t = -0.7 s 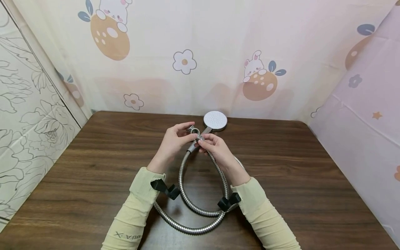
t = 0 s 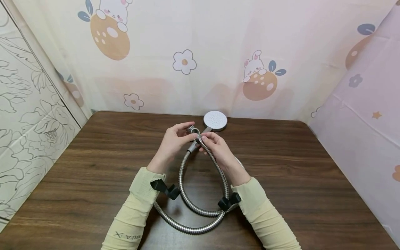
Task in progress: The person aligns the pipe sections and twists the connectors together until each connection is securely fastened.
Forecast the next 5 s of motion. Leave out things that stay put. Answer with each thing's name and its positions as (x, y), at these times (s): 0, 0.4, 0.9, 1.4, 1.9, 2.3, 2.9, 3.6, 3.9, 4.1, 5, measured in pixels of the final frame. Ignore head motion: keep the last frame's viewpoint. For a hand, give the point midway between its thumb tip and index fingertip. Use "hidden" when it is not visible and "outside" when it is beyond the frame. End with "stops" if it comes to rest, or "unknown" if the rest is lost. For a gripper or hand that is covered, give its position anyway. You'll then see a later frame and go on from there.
chrome valve fitting: (194, 131) (194, 131) (194, 131) (194, 131) (193, 132) (195, 133) (197, 135) (204, 144) (206, 148) (207, 148) (209, 153)
flexible metal shower hose: (226, 183) (226, 183) (225, 183) (226, 183) (225, 184) (227, 183) (232, 184) (235, 190) (236, 192) (237, 193) (238, 196)
left hand: (202, 129) (202, 129) (201, 129) (201, 129) (201, 131) (202, 130) (201, 134) (207, 143) (209, 147) (210, 148) (215, 153)
right hand: (207, 137) (205, 138) (205, 140) (205, 138) (205, 138) (207, 138) (210, 142) (217, 151) (218, 154) (219, 155) (220, 158)

